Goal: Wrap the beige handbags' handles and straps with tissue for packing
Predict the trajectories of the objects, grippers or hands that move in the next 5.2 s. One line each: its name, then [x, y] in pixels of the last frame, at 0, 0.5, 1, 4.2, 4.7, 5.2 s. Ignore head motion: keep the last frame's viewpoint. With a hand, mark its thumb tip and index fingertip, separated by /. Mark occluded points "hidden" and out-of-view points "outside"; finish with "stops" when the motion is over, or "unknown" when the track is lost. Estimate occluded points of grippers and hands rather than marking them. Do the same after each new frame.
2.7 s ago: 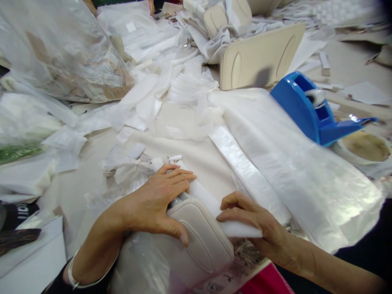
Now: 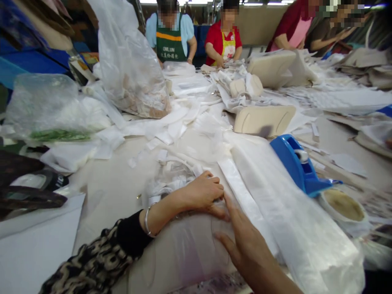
beige handbag with wrapped handles: [181, 249] [104, 293] [126, 275] hidden [164, 271] [133, 283]
left hand: [228, 217]/[219, 204] [218, 187]/[225, 194] [94, 241]/[101, 226] unknown
right hand: [223, 223]/[227, 192] [76, 284]/[71, 291] [105, 244]/[109, 246] unknown

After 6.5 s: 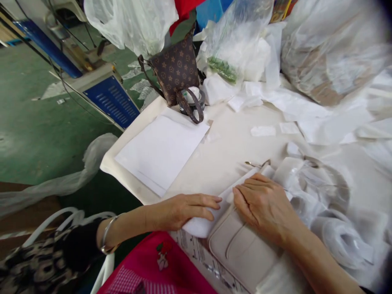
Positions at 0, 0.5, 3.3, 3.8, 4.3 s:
beige handbag with wrapped handles: [266, 257] [258, 251] outside outside outside
white foam padding strip: [207, 219] [225, 200] hidden hidden hidden
left hand: [201, 221]/[218, 229] [222, 211]/[223, 202] outside outside outside

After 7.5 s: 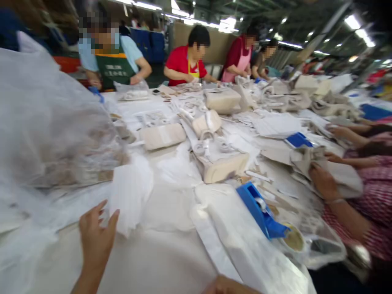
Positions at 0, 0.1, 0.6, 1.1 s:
left hand: [122, 209]/[112, 200] [129, 217]/[121, 204] outside outside
right hand: outside/[203, 292] outside outside outside

